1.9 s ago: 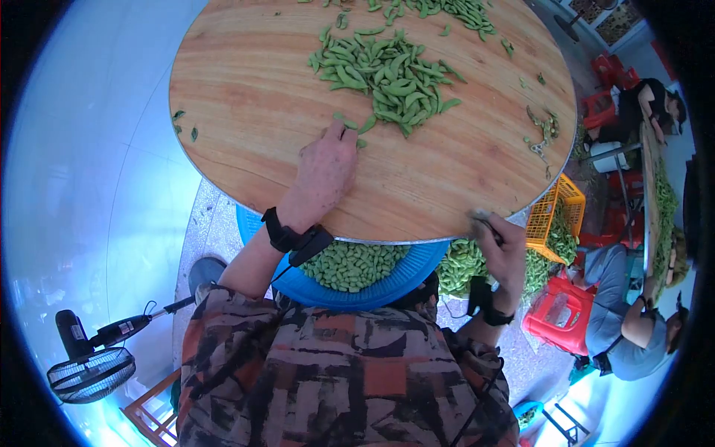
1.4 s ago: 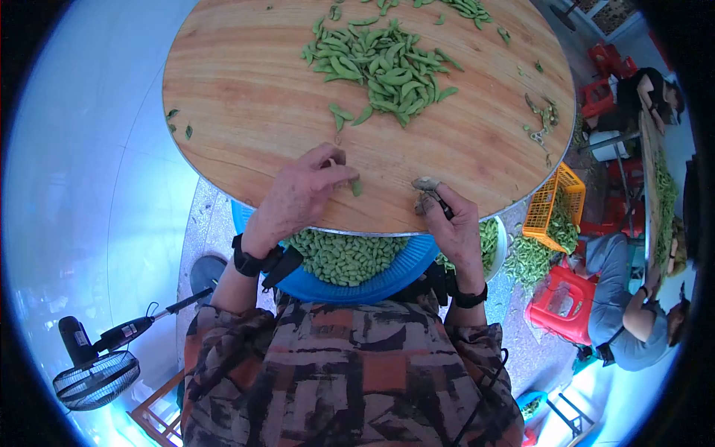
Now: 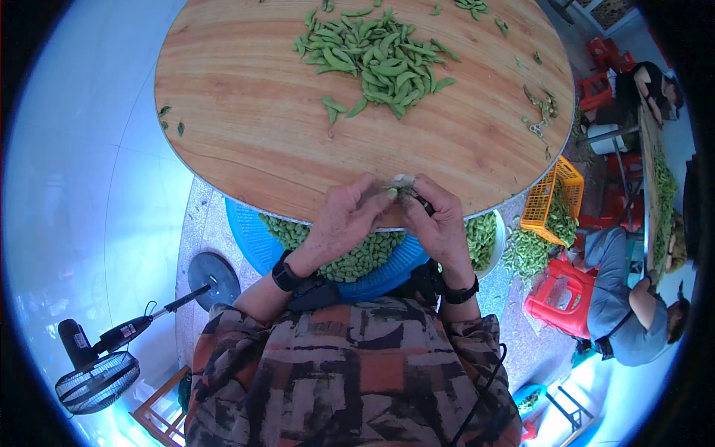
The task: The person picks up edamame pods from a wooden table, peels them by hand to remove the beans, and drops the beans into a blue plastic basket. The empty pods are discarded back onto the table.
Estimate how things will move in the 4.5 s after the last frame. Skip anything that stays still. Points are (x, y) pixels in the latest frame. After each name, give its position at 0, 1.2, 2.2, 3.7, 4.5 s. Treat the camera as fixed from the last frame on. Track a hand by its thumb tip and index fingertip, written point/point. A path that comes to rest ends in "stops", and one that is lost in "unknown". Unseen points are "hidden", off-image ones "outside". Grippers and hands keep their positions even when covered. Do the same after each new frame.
green edamame pod: (334, 105) (334, 105) (329, 97) (397, 193) (395, 199)
left hand: (389, 194)/(387, 195) (386, 194)/(404, 192) (327, 111)/(325, 101) (396, 201)/(398, 200) (383, 199)/(405, 184)
right hand: (407, 204)/(398, 192) (407, 200)/(402, 185) (488, 219)/(485, 201) (416, 205)/(409, 191) (409, 204)/(404, 195)

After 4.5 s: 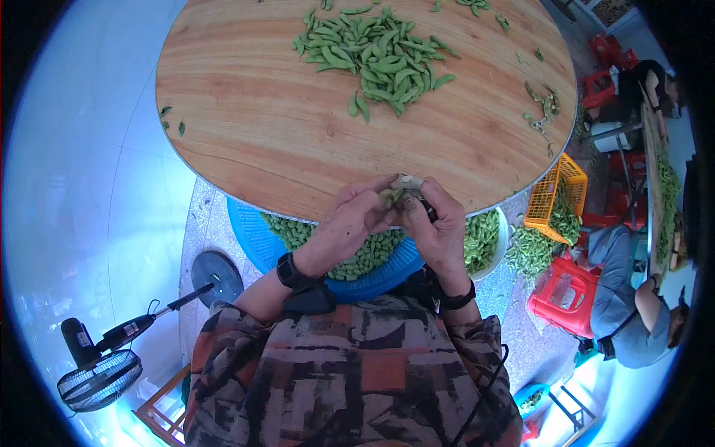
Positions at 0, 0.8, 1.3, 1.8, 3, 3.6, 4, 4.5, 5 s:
green edamame pod: (353, 106) (353, 97) (354, 121) (406, 166) (397, 190) (392, 191) (477, 226) hidden hidden
green edamame pod: (363, 107) (362, 102) (361, 130) (373, 148) (373, 148) (373, 148) (373, 148) (368, 125) hidden
left hand: (381, 197)/(404, 181) (352, 112)/(352, 99) (347, 123)/(348, 117) (387, 171)/(383, 163) (395, 197)/(394, 189) (376, 201)/(384, 176) (363, 237)/(381, 230) (377, 155)/(369, 143) (384, 135)/(370, 118)
right hand: (408, 202)/(403, 193) (513, 221)/(509, 202) (429, 185)/(421, 170) (409, 176)/(396, 175) (406, 199)/(395, 194) (399, 203)/(396, 196) (488, 235)/(479, 226) (521, 229)/(520, 213) (450, 195)/(444, 179)

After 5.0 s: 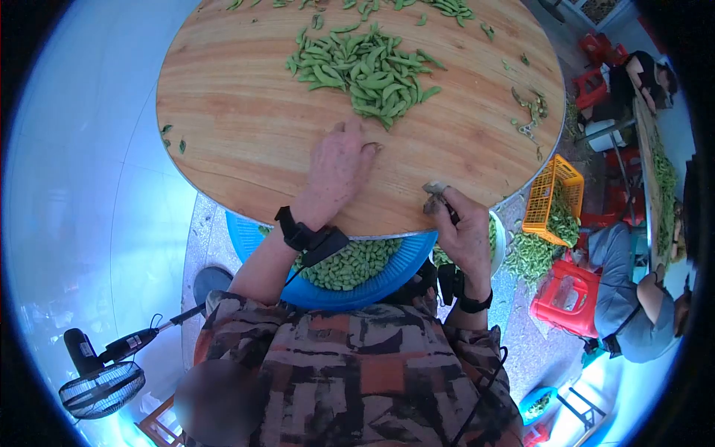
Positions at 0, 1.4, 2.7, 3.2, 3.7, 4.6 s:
bunch of green edamame pods: (379, 92) (379, 92) (385, 83) (358, 149) stops
green edamame pod: hidden hidden hidden (373, 197) (365, 197) (385, 217)
left hand: (374, 149)/(359, 133) (379, 194)/(386, 203) (406, 119)/(411, 95) (341, 194)/(340, 175) (364, 206)/(361, 198) (371, 219)/(379, 214)
right hand: (438, 204)/(432, 188) (399, 209)/(389, 196) (507, 226)/(501, 210) (465, 222)/(460, 205) (406, 222)/(399, 211) (401, 218)/(384, 212)

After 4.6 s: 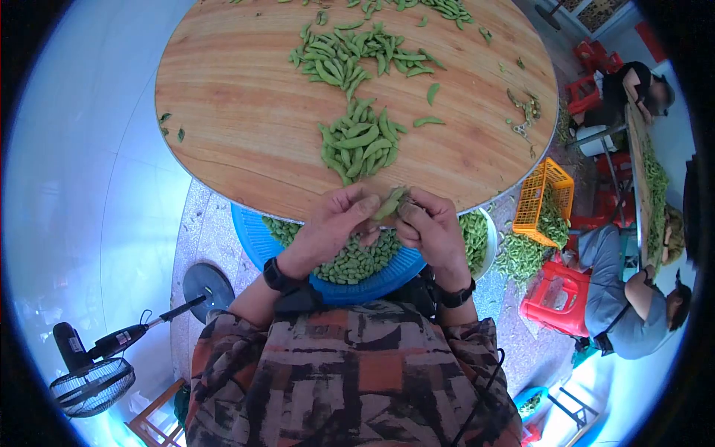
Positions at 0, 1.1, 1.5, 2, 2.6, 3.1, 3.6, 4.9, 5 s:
green edamame pod: (389, 205) (378, 233) (393, 213) (373, 199) (386, 204) (384, 211) (401, 207) hidden hidden
left hand: (375, 206)/(382, 202) (374, 212)/(379, 212) (386, 218)/(389, 203) (362, 196)/(376, 189) (375, 209)/(387, 205) (368, 215)/(378, 210) (375, 237)/(392, 230) (349, 211)/(351, 195) (350, 213)/(352, 198)
right hand: (404, 205)/(389, 199) (394, 234)/(387, 233) (405, 227)/(398, 214) (379, 228)/(381, 209) (397, 214)/(395, 199) (401, 209)/(393, 206) (414, 213)/(404, 207) (377, 197)/(365, 184) (378, 199)/(363, 187)

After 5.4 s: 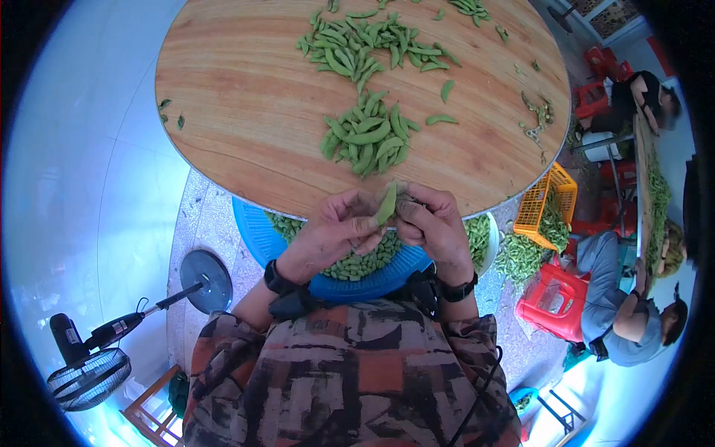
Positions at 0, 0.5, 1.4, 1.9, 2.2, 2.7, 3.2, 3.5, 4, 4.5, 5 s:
green edamame pod: hidden hidden hidden (344, 165) (363, 169) (375, 205) (375, 202) (374, 199) (380, 200) (375, 211) (367, 213)
left hand: (375, 223)/(378, 208) (361, 210)/(374, 215) (346, 204)/(348, 193) (341, 171)/(342, 155) (345, 185)/(350, 169) (357, 215)/(365, 205) (362, 210)/(372, 206) (365, 209)/(376, 202) (367, 214)/(362, 212) (373, 223)/(369, 223) (358, 215)/(366, 227)
right hand: (402, 204)/(384, 197) (387, 219)/(380, 207) (494, 257)/(492, 240) (437, 213)/(431, 194) (390, 190)/(379, 171) (388, 205)/(370, 197) (393, 209)/(380, 197) (386, 210)/(376, 197) (386, 210)/(380, 189) (385, 215)/(382, 196) (375, 221)/(376, 200)

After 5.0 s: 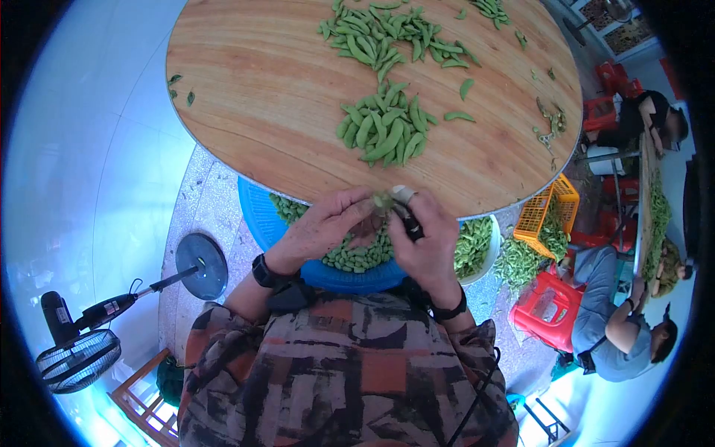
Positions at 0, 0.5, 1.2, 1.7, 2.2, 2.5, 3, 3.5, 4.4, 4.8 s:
green edamame pod: (383, 202) (382, 200) (387, 204) (416, 209) hidden hidden hidden hidden hidden hidden
long green edamame pod: (388, 143) (388, 143) (388, 143) (388, 143) (387, 140) (406, 169) (403, 191) (393, 206) (389, 196) (391, 193)
left hand: (374, 204)/(380, 217) (367, 215)/(389, 203) (378, 222)/(371, 214) (366, 243)/(376, 233) (376, 157)/(371, 143) (387, 195)/(387, 180) (389, 212)/(391, 198) (392, 193)/(392, 183) (381, 195)/(395, 196) (380, 189)/(394, 186)
right hand: (392, 211)/(394, 190) (396, 210)/(400, 188) (392, 217)/(394, 197) (425, 217)/(428, 196) (508, 226)/(506, 210) (432, 192)/(423, 175) (420, 197)/(408, 183) (412, 213)/(405, 197) (406, 207)/(403, 189) (399, 209)/(392, 196)

